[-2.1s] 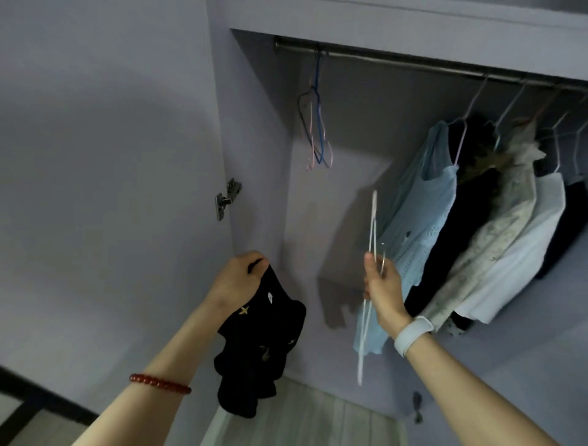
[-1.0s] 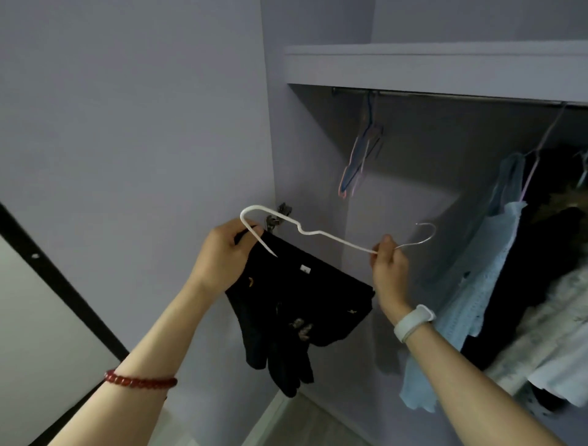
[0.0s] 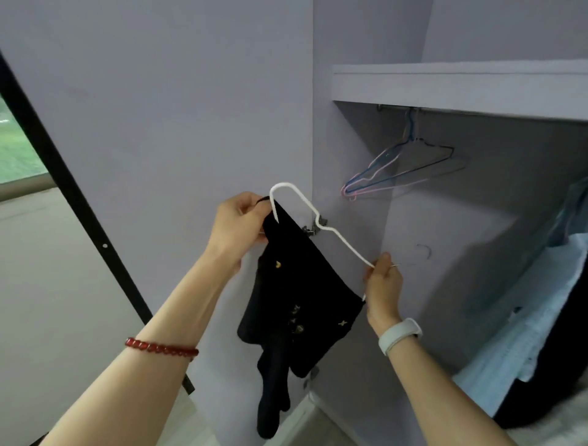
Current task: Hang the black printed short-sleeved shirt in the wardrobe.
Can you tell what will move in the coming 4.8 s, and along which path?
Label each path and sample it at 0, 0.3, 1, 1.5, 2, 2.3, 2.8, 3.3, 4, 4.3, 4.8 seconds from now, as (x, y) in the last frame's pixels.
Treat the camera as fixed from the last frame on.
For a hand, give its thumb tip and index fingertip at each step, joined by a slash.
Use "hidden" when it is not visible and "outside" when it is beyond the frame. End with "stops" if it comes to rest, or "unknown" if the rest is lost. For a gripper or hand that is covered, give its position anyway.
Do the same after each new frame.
black printed short-sleeved shirt: (296, 308) (319, 329) (341, 339) (321, 335) (338, 324) (359, 332) (446, 351) (510, 269) (505, 276) (518, 249) (518, 249)
white hanger: (335, 257) (359, 270) (386, 266) (344, 255) (349, 258) (390, 261) (479, 248) (576, 176) (572, 179) (569, 184) (569, 184)
left hand: (268, 207)/(273, 214) (248, 245)/(256, 245) (290, 272)/(290, 258) (277, 261)/(277, 263) (287, 259)/(290, 261) (326, 253)/(329, 251) (416, 216)/(415, 188) (477, 156)/(502, 93) (469, 167)/(483, 110) (388, 243)/(382, 218) outside
right hand: (386, 255)/(374, 272) (363, 239)/(364, 258) (388, 231)/(385, 250) (440, 285)/(429, 264) (493, 310)/(493, 322) (474, 307)/(471, 297) (561, 314)/(559, 329) (582, 231)/(577, 238) (548, 232)/(566, 216) (477, 273)/(477, 256) outside

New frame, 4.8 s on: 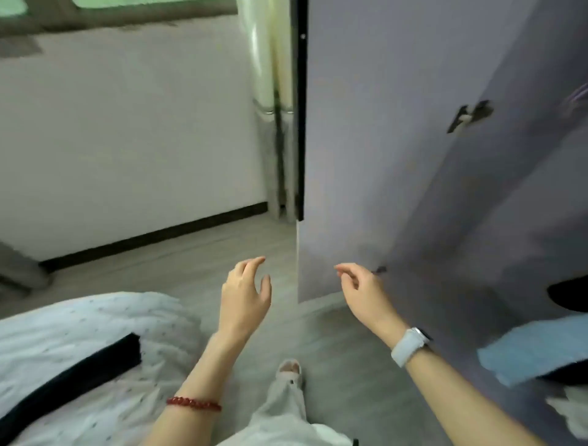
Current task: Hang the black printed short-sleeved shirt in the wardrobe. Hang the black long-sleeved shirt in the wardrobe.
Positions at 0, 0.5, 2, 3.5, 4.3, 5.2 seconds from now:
black long-sleeved shirt with white logo: hidden outside outside (316, 273) (466, 134) (446, 167)
left hand: (266, 275)/(262, 259) outside outside (310, 170)/(305, 167) (505, 47)/(492, 49) (483, 78)/(485, 78)
right hand: (345, 278)/(335, 271) outside outside (449, 262)/(434, 250) (573, 100)/(571, 93) outside

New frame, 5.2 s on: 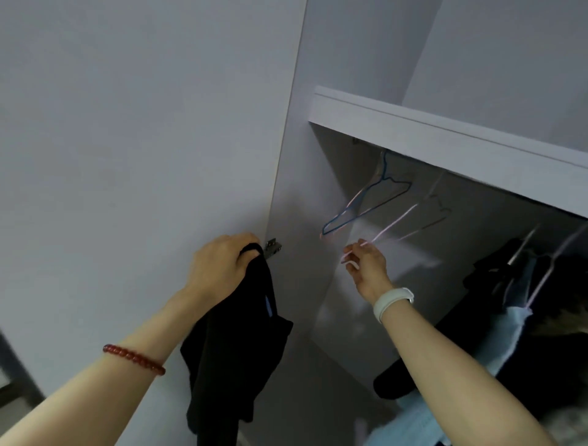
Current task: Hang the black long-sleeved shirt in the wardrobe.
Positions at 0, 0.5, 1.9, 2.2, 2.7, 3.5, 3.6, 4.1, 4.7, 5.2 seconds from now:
black long-sleeved shirt with white logo: (234, 349) outside outside outside outside outside outside outside outside (357, 438)
pink hanger: (404, 223) (399, 388) (270, 353) (257, 443) outside (186, 426) (180, 425) (157, 416) (293, 399) (431, 303)
left hand: (254, 243)/(258, 240) (177, 370)/(193, 369) outside (47, 444)/outside outside outside outside outside (204, 353)/(215, 346) (341, 286)/(346, 244)
right hand: (353, 248)/(357, 242) (342, 403)/(355, 406) (337, 387)/(329, 415) (309, 434)/outside (278, 379)/(272, 420) (272, 406)/(259, 388) (289, 418)/(271, 396) (340, 413)/(335, 405) outside (434, 376)/(436, 399)

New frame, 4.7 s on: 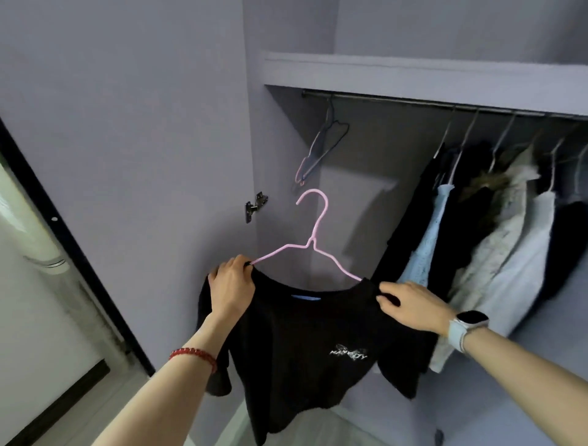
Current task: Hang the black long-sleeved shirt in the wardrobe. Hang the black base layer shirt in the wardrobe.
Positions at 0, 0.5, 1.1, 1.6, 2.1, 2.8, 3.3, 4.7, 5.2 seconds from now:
black long-sleeved shirt with white logo: (303, 349) (359, 284) (392, 211) (393, 230) (408, 206) stops
pink hanger: (311, 260) (381, 183) (412, 137) (414, 148) stops
left hand: (242, 265)/(247, 262) (322, 195)/(318, 166) (376, 120)/(385, 71) (364, 140)/(376, 97) (278, 233)/(275, 213) outside unknown
right hand: (375, 296)/(392, 305) (394, 231)/(397, 241) (408, 167)/(405, 176) (407, 180)/(413, 177) (335, 239)/(331, 226) outside unknown

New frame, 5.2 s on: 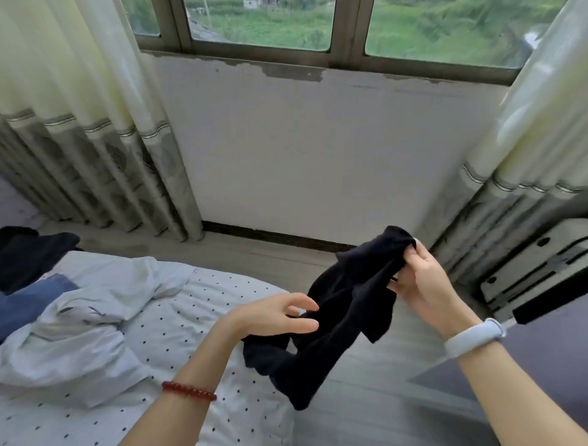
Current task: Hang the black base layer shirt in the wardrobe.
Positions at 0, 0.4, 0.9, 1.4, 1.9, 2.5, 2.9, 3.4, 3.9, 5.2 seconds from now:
plain black base layer shirt: (340, 308) (384, 318) (384, 350) (402, 345) (416, 367) (573, 443) outside outside outside outside
left hand: (318, 324)/(322, 306) (361, 299)/(371, 298) (393, 287)/(405, 281) (382, 278)/(375, 272) (356, 318)/(348, 301) (566, 373)/(587, 375) outside outside outside outside
right hand: (401, 242)/(387, 238) (460, 249)/(441, 247) (428, 308)/(423, 313) (441, 304)/(435, 317) (485, 300)/(467, 298) outside outside outside outside outside

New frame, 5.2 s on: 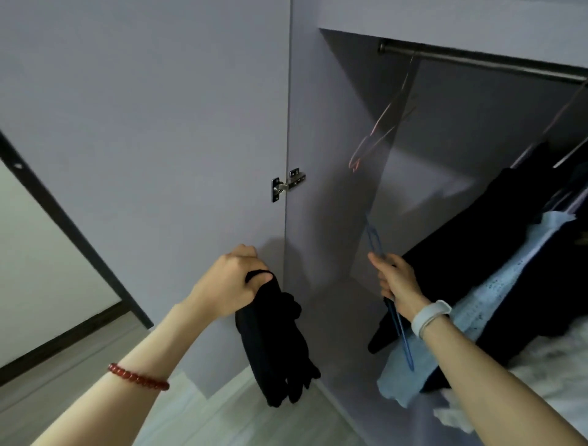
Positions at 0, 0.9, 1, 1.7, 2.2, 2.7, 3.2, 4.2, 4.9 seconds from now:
plain black base layer shirt: (276, 340) (155, 409) (157, 399) (129, 421) (147, 394) (167, 377) (187, 367) (362, 308) (421, 228)
blue hanger: (390, 294) (225, 256) (230, 227) (230, 207) (205, 300) (178, 296) (179, 285) (399, 190) (490, 129)
left hand: (269, 273)/(269, 279) (143, 330)/(150, 339) (137, 330)/(145, 339) (106, 326)/(115, 335) (12, 339)/(29, 342) (114, 319)/(105, 290) (94, 312)/(104, 314) (345, 187)/(352, 162) (419, 110)/(441, 28)
right hand: (369, 256)/(375, 263) (272, 254)/(269, 260) (271, 241)/(269, 248) (232, 219)/(229, 220) (224, 270)/(225, 280) (179, 259)/(189, 264) (281, 269)/(270, 252) (421, 241)/(414, 260) (475, 160)/(469, 166)

